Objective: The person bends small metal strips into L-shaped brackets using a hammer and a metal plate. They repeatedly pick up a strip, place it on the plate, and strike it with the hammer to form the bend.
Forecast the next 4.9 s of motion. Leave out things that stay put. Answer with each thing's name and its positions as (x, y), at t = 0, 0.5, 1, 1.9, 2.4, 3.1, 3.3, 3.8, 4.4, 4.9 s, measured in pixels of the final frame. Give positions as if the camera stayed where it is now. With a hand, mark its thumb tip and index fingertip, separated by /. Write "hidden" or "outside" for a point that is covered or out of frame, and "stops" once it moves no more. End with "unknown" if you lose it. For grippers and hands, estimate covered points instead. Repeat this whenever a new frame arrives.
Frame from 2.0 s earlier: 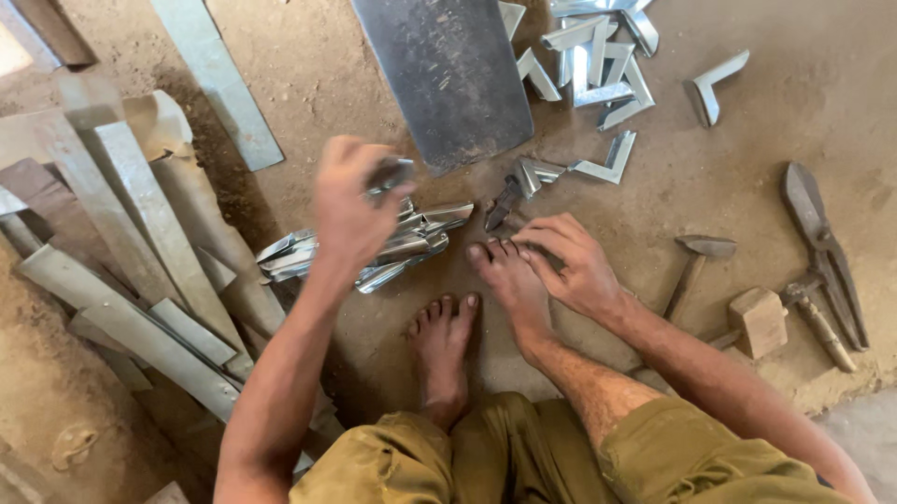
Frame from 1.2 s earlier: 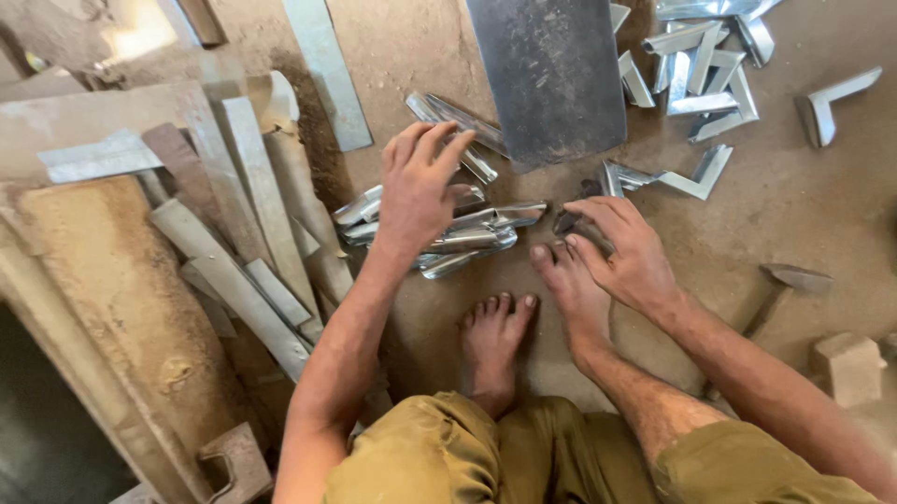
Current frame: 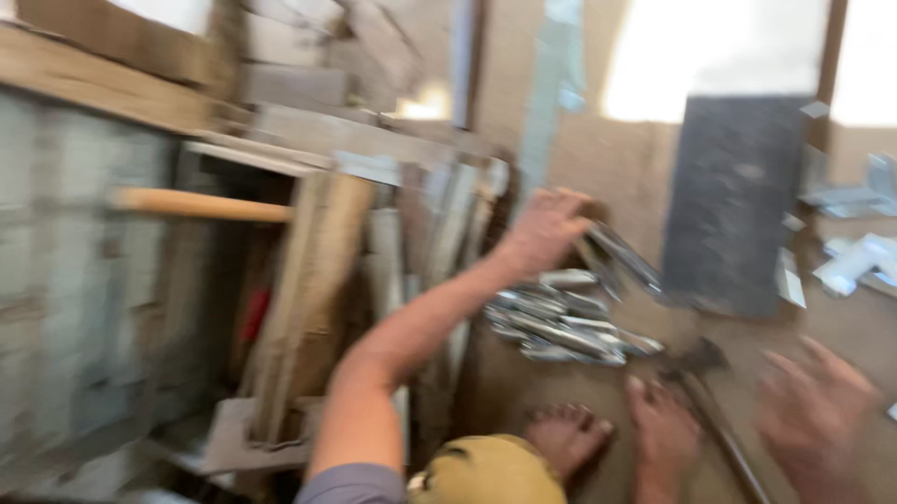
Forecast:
shiny notched metal strip: (594, 258) (652, 356) (662, 359) (681, 412) (669, 404) (663, 411) (645, 373) (668, 303) (666, 280) (665, 280)
hammer with long dark handle: (716, 420) (716, 420) (716, 420) (716, 420) (716, 420) (716, 420) (765, 408) (765, 449) (705, 352) (711, 356)
left hand: (589, 233)/(606, 217) (637, 352)/(651, 318) (667, 327)/(679, 330) (649, 447)/(700, 365) (655, 438)/(694, 366) (651, 433)/(673, 351) (652, 399)/(643, 319) (683, 313)/(680, 222) (674, 319)/(681, 232) (662, 317)/(675, 237)
right hand: (710, 370)/(712, 344) (662, 392)/(698, 353) (665, 395)/(683, 383) (660, 418)/(671, 405) (668, 430)/(652, 432) (736, 425)/(669, 411) (717, 423)/(723, 402) outside/(781, 488) (731, 424)/(756, 392) (737, 426)/(752, 394)

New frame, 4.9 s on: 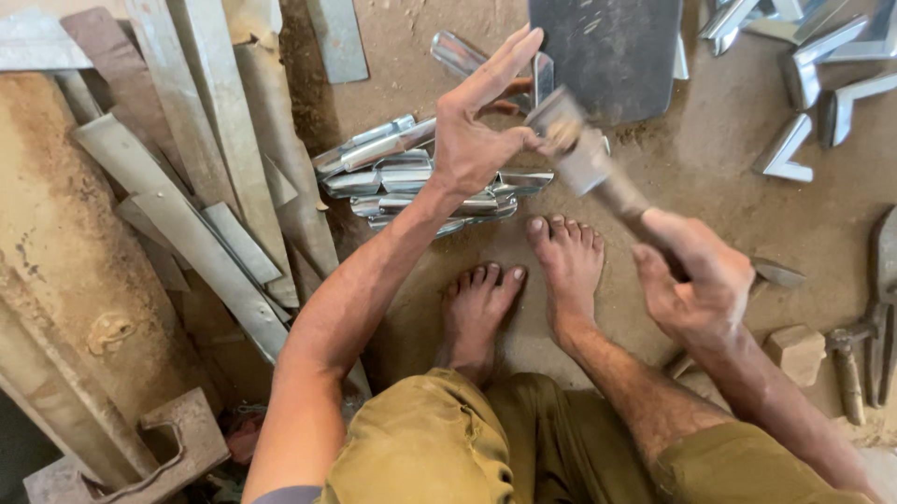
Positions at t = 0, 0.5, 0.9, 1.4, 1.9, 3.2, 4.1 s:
shiny notched metal strip: (542, 87) (550, 122) (539, 109) (541, 120) (530, 114) (508, 98) (547, 122)
hammer with long dark handle: (624, 199) (650, 160) (639, 180) (646, 169) (641, 163) (638, 175) (654, 174)
left hand: (547, 137)/(545, 13) (553, 143)/(544, 20) (547, 144)/(547, 22) (542, 148)/(547, 27) (532, 143)/(547, 21) (508, 125)/outside (543, 145)/(545, 26)
right hand: (636, 233)/(650, 196) (663, 218)/(682, 181) (669, 223)/(682, 187) (672, 221)/(682, 182) (665, 218)/(676, 182) (670, 220)/(682, 188) (680, 225)/(691, 191)

